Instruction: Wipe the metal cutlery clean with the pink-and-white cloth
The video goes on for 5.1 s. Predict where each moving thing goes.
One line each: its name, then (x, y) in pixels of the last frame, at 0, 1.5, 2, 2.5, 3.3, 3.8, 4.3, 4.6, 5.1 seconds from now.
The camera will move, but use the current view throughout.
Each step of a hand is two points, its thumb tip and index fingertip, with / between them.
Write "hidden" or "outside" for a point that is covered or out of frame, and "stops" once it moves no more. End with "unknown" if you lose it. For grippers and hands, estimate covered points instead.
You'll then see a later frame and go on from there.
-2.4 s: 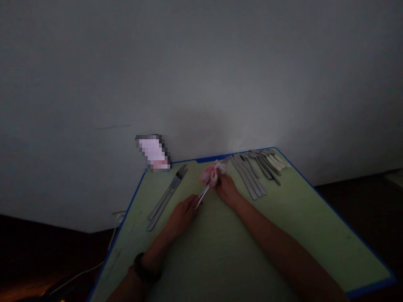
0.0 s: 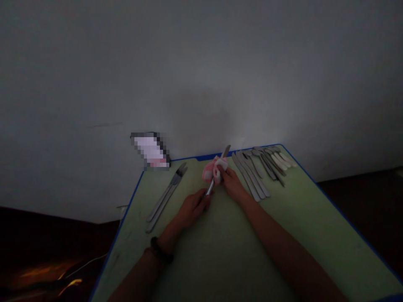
silver table knife: (215, 177) (211, 171) (213, 172) (212, 173) (214, 171) stops
pink-and-white cloth: (215, 169) (202, 181) (203, 180) (204, 179) (202, 181) stops
left hand: (209, 196)/(212, 196) (203, 198)/(201, 206) (199, 194)/(200, 207) (202, 199)/(204, 205) (201, 199)/(201, 207) stops
right hand: (220, 167)/(216, 174) (203, 181)/(203, 180) (202, 183)/(204, 177) (205, 179)/(204, 176) (200, 184)/(201, 179) stops

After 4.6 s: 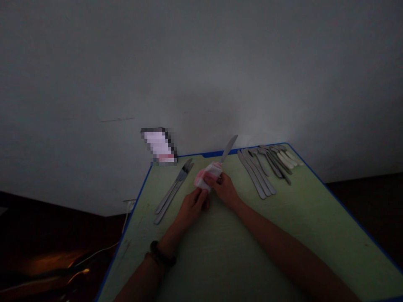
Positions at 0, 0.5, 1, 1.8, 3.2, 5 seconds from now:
silver table knife: (220, 165) (219, 165) (219, 165) (219, 162) (215, 168) (221, 180)
pink-and-white cloth: (208, 176) (209, 176) (209, 177) (208, 176) (208, 176) (231, 161)
right hand: (206, 179)/(207, 175) (207, 178)/(208, 174) (206, 179)/(208, 174) (208, 178)/(207, 174) (211, 174)/(208, 178) (235, 159)/(223, 167)

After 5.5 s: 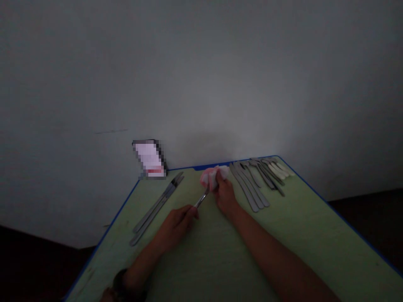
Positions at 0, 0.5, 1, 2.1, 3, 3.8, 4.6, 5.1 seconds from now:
silver table knife: (207, 192) (198, 185) (208, 194) (206, 185) (208, 183) (209, 177) stops
pink-and-white cloth: (213, 177) (194, 190) (222, 172) (198, 189) (202, 185) (198, 190) stops
right hand: (220, 172)/(213, 177) (200, 188)/(196, 193) (228, 167)/(221, 175) (203, 187)/(199, 194) (206, 183)/(202, 188) (199, 197)/(197, 197) stops

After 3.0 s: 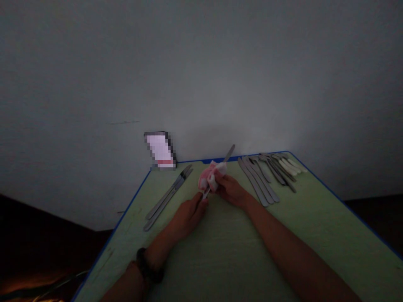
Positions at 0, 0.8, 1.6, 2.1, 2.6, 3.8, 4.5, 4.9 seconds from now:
pink-and-white cloth: (211, 176) (208, 181) (208, 183) stops
left hand: (207, 201)/(207, 208) (208, 202)/(206, 211) (209, 203)/(207, 211) (208, 202)/(206, 214) (208, 202)/(206, 217) stops
right hand: (216, 174)/(211, 180) (209, 187)/(206, 188) (209, 188)/(205, 188) (209, 188)/(206, 189) stops

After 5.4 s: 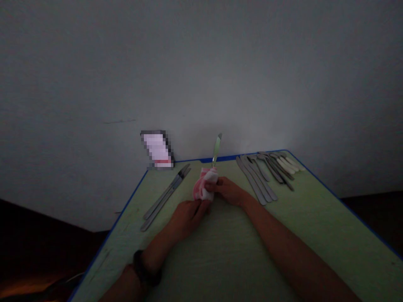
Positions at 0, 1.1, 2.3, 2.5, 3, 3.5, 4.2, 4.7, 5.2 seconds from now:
left hand: (208, 203)/(207, 216) (209, 203)/(207, 216) (209, 203)/(207, 216) (209, 204)/(207, 217) (208, 204)/(205, 218) (208, 204)/(206, 215) (207, 204)/(205, 212) (209, 205)/(205, 211) (207, 199)/(208, 206)
right hand: (207, 188)/(204, 190) (206, 188)/(204, 190) (206, 187)/(203, 189) (206, 187)/(204, 189) (206, 187)/(203, 190) (206, 187)/(203, 189) (207, 187)/(204, 188) (212, 187)/(210, 187) (215, 186)/(214, 189)

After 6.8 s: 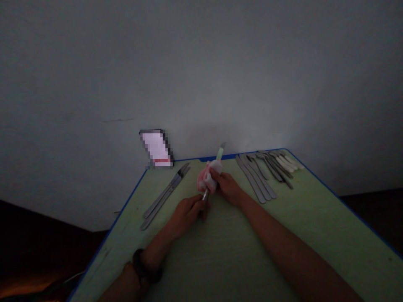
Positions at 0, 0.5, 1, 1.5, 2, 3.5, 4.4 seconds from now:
silver table knife: (213, 173) (212, 185) (209, 177) (211, 185) (209, 178) stops
pink-and-white cloth: (209, 176) (217, 168) (208, 175) (218, 168) (209, 174) stops
left hand: (205, 200)/(207, 213) (208, 202)/(210, 211) (205, 195)/(206, 202) (206, 197)/(205, 207) (205, 195)/(205, 202) stops
right hand: (212, 172)/(207, 183) (224, 161)/(217, 169) (211, 173)/(205, 180) (227, 159)/(218, 164) (214, 170)/(209, 181) stops

